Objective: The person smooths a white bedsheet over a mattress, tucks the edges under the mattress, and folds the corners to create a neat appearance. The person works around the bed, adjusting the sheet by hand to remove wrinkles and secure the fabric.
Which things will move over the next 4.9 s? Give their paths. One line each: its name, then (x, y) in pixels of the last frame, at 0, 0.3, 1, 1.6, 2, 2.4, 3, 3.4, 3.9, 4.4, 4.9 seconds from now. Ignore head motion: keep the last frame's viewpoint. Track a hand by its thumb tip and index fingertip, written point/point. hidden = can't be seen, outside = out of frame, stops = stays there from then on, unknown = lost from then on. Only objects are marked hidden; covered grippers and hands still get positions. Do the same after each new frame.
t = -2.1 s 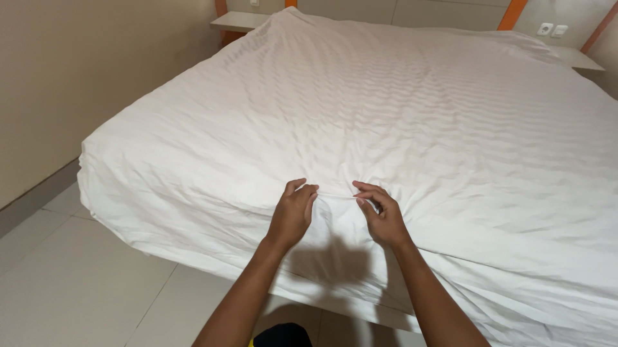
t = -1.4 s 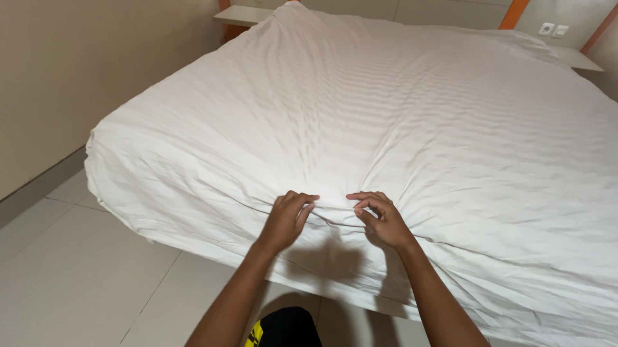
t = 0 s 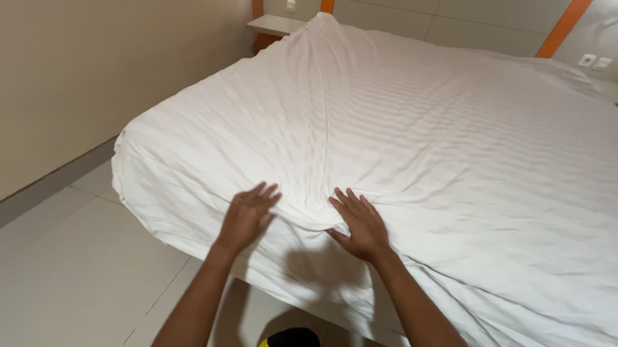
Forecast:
white bedsheet: (381, 154) (378, 152) (373, 156) (373, 159) (372, 157) (373, 160) (352, 152) (343, 151) (337, 150) (323, 149) (308, 136)
left hand: (271, 219)/(280, 196) (256, 213)/(262, 205) (232, 209)/(233, 188) (234, 201)/(235, 196) (242, 207)/(245, 200) (232, 222)/(237, 211) (241, 221)/(242, 206) (214, 205)/(218, 181) (188, 215)/(192, 208) (185, 215)/(188, 209) (182, 214)/(185, 209)
right hand: (327, 229)/(331, 197) (326, 231)/(330, 198) (328, 233)/(332, 199) (328, 231)/(334, 198) (326, 230)/(334, 197) (327, 231)/(334, 198) (277, 235)/(280, 185) (285, 230)/(281, 187) (273, 227)/(278, 185) (243, 236)/(263, 185) (208, 222)/(210, 169)

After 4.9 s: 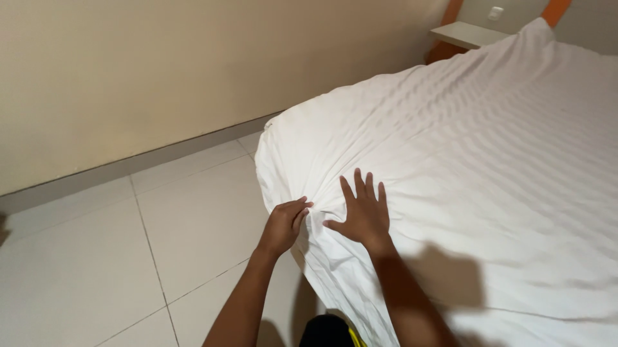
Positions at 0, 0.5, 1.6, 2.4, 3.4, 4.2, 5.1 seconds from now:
white bedsheet: (464, 178) (450, 173) (465, 182) (453, 171) (440, 164) (433, 158) (424, 152)
left hand: (306, 210)/(310, 205) (306, 209)/(311, 204) (297, 171)/(298, 152) (286, 153)/(288, 145) (244, 160)/(251, 154) (275, 146)/(272, 137) (291, 135)/(288, 132)
right hand: (324, 225)/(344, 177) (315, 215)/(346, 173) (333, 216)/(352, 176) (306, 183)/(326, 151) (278, 161)/(277, 152) (298, 153)/(304, 135) (306, 154)/(316, 132)

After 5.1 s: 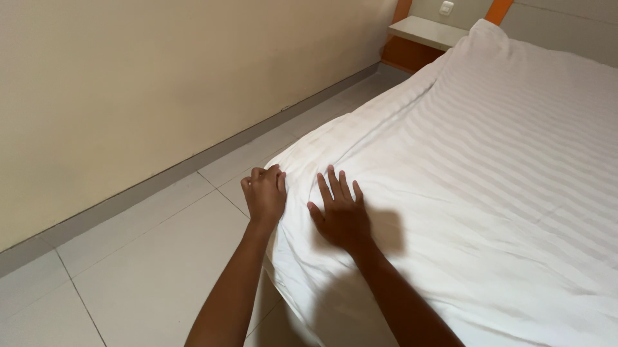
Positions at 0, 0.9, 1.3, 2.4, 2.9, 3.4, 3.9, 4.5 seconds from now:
left hand: (284, 175)/(280, 171) (291, 189)/(290, 174) (292, 194)/(290, 177) (287, 197)/(282, 191) (281, 213)/(283, 192) (290, 205)/(290, 201) (282, 192)/(280, 185) (305, 189)/(296, 180)
right hand: (311, 204)/(321, 174) (314, 205)/(324, 176) (316, 209)/(326, 178) (317, 215)/(327, 185) (323, 214)/(334, 185) (326, 214)/(336, 187) (304, 194)/(306, 173) (309, 197)/(306, 183)

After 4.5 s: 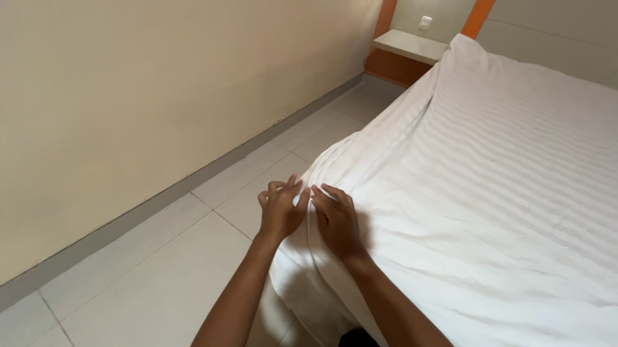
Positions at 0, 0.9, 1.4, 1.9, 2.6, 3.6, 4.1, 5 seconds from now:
white bedsheet: (468, 202) (465, 200) (475, 198) (462, 199) (457, 203) (454, 201) (468, 199) (475, 171)
left hand: (308, 194)/(298, 185) (295, 193)/(294, 187) (300, 211)/(296, 196) (303, 248)/(301, 212) (279, 249)/(279, 228) (293, 239)/(289, 220) (323, 211)/(321, 189) (328, 196)/(326, 174)
right hand: (316, 202)/(312, 189) (317, 190)/(318, 174) (318, 191)/(312, 186) (313, 234)/(316, 198) (314, 244)/(310, 205) (311, 254)/(308, 201) (341, 219)/(356, 190) (336, 225)/(356, 181)

